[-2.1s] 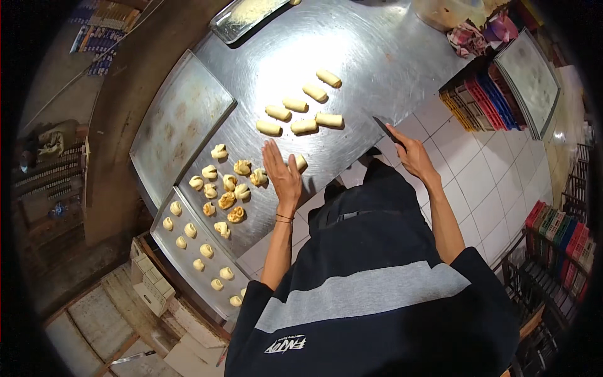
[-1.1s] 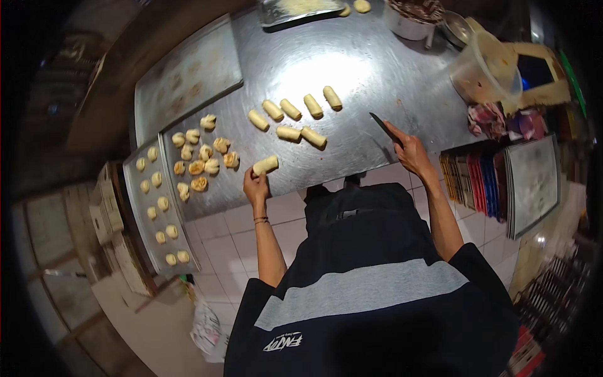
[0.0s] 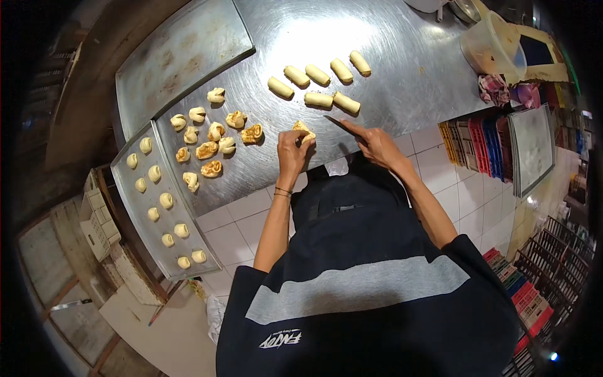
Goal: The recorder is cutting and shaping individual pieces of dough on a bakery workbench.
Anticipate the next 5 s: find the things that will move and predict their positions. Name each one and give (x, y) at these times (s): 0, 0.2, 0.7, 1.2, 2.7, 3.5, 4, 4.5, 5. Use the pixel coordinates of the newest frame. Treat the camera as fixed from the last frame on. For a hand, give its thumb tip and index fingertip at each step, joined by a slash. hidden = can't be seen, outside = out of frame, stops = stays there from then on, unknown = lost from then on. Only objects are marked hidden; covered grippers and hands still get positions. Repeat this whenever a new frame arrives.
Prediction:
black knife: (341, 125) (326, 134) (311, 135) (307, 135) (384, 137) (385, 124) (403, 115) (410, 122) (389, 129)
filled dough roll: (303, 132) (297, 128) (306, 132) (303, 130) (242, 90) stops
filled dough roll: (281, 88) (281, 88) (281, 88) (281, 88) (281, 88) (306, 125) (317, 133) (305, 139) (299, 144)
left hand: (312, 141)/(306, 136) (295, 120)/(290, 122) (301, 123)/(295, 126) (297, 124)/(293, 126) (234, 80)/(236, 85) (309, 130)/(307, 119) (313, 122)/(301, 101) (290, 128)/(280, 115) (298, 147)/(293, 141)
right hand: (360, 140)/(343, 121) (346, 150)/(327, 127) (336, 155)/(316, 132) (333, 157)/(311, 131) (392, 154)/(389, 131) (395, 145)/(387, 118) (415, 133)/(406, 109) (424, 140)/(412, 118) (408, 144)/(394, 125)

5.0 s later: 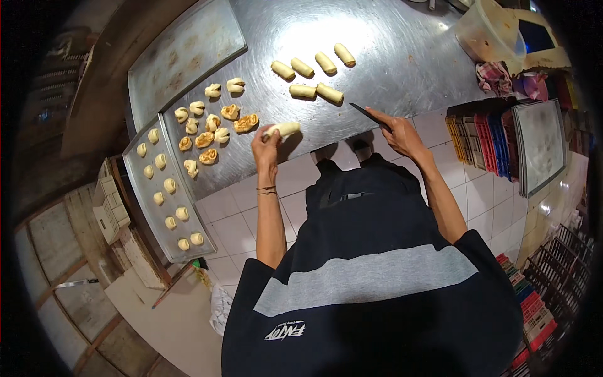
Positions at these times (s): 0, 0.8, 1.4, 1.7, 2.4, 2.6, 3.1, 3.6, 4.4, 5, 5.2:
black knife: (365, 112) (275, 141) (272, 145) (277, 140) (353, 115) (382, 118) (406, 105) (429, 89) (420, 85) (390, 80) (371, 89)
filled dough roll: (284, 129) (266, 138) (276, 142) (276, 133) (263, 87) stops
filled dough roll: (302, 91) (302, 91) (302, 91) (302, 91) (302, 91) (302, 91) (327, 98) (322, 109) (321, 113) (297, 93) (307, 109)
left hand: (279, 131)/(276, 127) (256, 136)/(257, 138) (265, 139)/(263, 143) (264, 131)/(260, 136) (254, 83)/(254, 89) (290, 73)/(280, 58) (333, 99)/(332, 88) (331, 114)/(326, 94) (312, 106)/(297, 99) (305, 91)/(299, 84) (313, 116)/(311, 106)
right hand: (385, 127)/(369, 108) (305, 154)/(276, 136) (293, 155)/(274, 141) (295, 145)/(275, 133) (366, 134)/(355, 109) (387, 139)/(384, 116) (415, 122)/(409, 102) (440, 103)/(431, 84) (432, 97)/(420, 78) (408, 99)/(393, 77) (390, 108)/(374, 85)

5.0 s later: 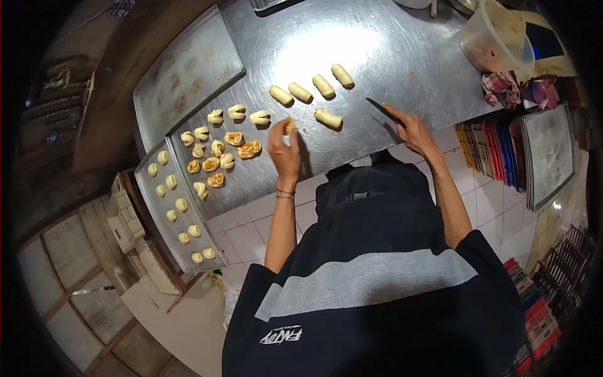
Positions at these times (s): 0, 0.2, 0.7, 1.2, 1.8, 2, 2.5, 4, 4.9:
black knife: (382, 109) (361, 121) (309, 132) (304, 137) (338, 152) (336, 144) (339, 138) (378, 123) (343, 129)
filled dough roll: (289, 127) (302, 140) (303, 128) (307, 131) (275, 105) (242, 95) (252, 89) stops
filled dough roll: (281, 95) (281, 95) (281, 95) (281, 95) (281, 95) (281, 95) (279, 97) (298, 154) (265, 142)
left hand: (294, 130)/(288, 123) (306, 150)/(303, 141) (297, 123)/(295, 123) (299, 126)/(295, 128) (265, 102)/(265, 103) (236, 92)/(230, 97) (271, 103)/(276, 92) (281, 151)/(270, 138) (268, 154)/(263, 147)
right hand: (401, 128)/(385, 106) (382, 140)/(365, 117) (330, 154)/(313, 131) (321, 153)/(305, 134) (356, 170)/(338, 147) (349, 165)/(338, 140) (352, 159)/(342, 135) (398, 141)/(380, 119) (367, 146)/(345, 126)

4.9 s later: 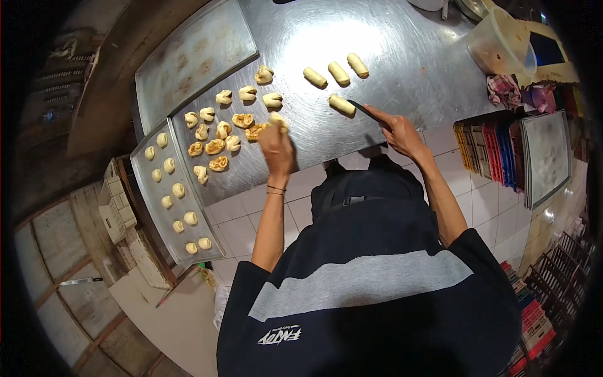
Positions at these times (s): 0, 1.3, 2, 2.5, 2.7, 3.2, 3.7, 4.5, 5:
black knife: (364, 109) (296, 136) (370, 124) (388, 123) (390, 125) (415, 120) (455, 116) (468, 132) (403, 116)
filled dough roll: (278, 121) (292, 130) (288, 76) (287, 82) stops
filled dough roll: (315, 76) (315, 76) (315, 76) (321, 70) (327, 72) (349, 84) (385, 101) (415, 94) (256, 172)
left hand: (284, 130)/(280, 123) (286, 126)/(283, 125) (282, 71)/(279, 70) (319, 75)/(329, 68) (325, 75)/(329, 68) (351, 89)/(350, 81) (387, 102)/(386, 89) (410, 99)/(419, 91) (262, 178)/(248, 172)
right hand: (385, 127)/(366, 106) (315, 147)/(297, 130) (378, 143)/(372, 120) (394, 145)/(394, 122) (396, 147)/(396, 124) (423, 141)/(420, 118) (463, 138)/(458, 117) (473, 148)/(470, 128) (421, 128)/(405, 108)

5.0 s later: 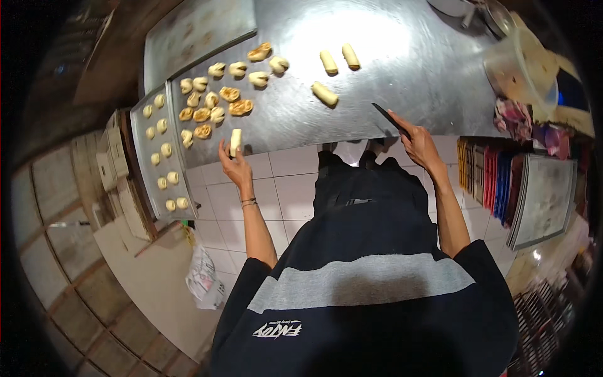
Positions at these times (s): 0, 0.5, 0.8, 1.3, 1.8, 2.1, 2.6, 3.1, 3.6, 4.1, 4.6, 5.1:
black knife: (387, 116) (328, 118) (322, 121) (302, 128) (304, 126) (300, 128) (285, 116) (285, 117) (296, 129) (359, 131) (376, 131) (412, 125)
filled dough roll: (236, 141) (280, 129) (281, 126) (278, 121) (272, 92) (284, 104) (291, 107) (292, 108) (287, 105) (321, 59) (314, 57) (314, 57)
filled dough roll: (325, 94) (325, 94) (325, 94) (325, 94) (325, 94) (325, 94) (325, 94) (325, 94) (325, 94) (325, 94) (341, 82) (348, 78)
left hand: (237, 148)/(226, 140) (268, 141)/(277, 119) (291, 145)/(280, 122) (260, 130)/(256, 119) (269, 111)/(270, 101) (282, 109)/(279, 101) (284, 100)/(282, 101) (281, 101)/(279, 104) (276, 98)/(276, 97) (317, 52)/(316, 50) (333, 87)/(347, 78) (350, 83)/(353, 73)
right hand: (404, 132)/(391, 108) (348, 134)/(331, 113) (336, 141)/(323, 117) (318, 149)/(305, 125) (317, 146)/(307, 124) (317, 149)/(303, 125) (298, 141)/(289, 113) (296, 139)/(287, 113) (310, 144)/(298, 122) (363, 156)/(365, 130) (376, 157)/(380, 134) (412, 148)/(417, 126)

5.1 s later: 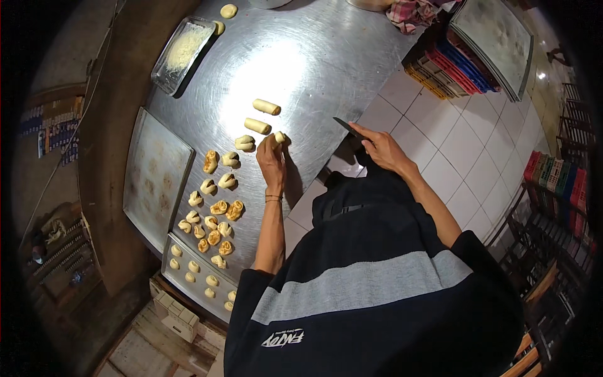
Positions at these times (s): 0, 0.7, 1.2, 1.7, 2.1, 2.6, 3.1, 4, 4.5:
black knife: (348, 127) (359, 109) (326, 143) (316, 168) (295, 180) (289, 190) (282, 190) (261, 204) (265, 199)
filled dough roll: (279, 138) (295, 157) (252, 157) (271, 191) (269, 193) (268, 194) (252, 183) (272, 177) (274, 175)
left hand: (280, 145)/(275, 136) (292, 163)/(292, 150) (252, 165)/(245, 160) (268, 208)/(258, 196) (271, 210)/(252, 199) (253, 216)/(244, 208) (252, 209)/(241, 203) (255, 191)/(254, 192) (253, 192)/(253, 194)
right hand: (366, 143)/(352, 124) (375, 124)/(360, 105) (346, 154)/(327, 137) (335, 180)/(318, 163) (317, 191)/(296, 176) (311, 198)/(289, 186) (305, 198)/(283, 186) (282, 211)/(261, 201) (284, 201)/(260, 194)

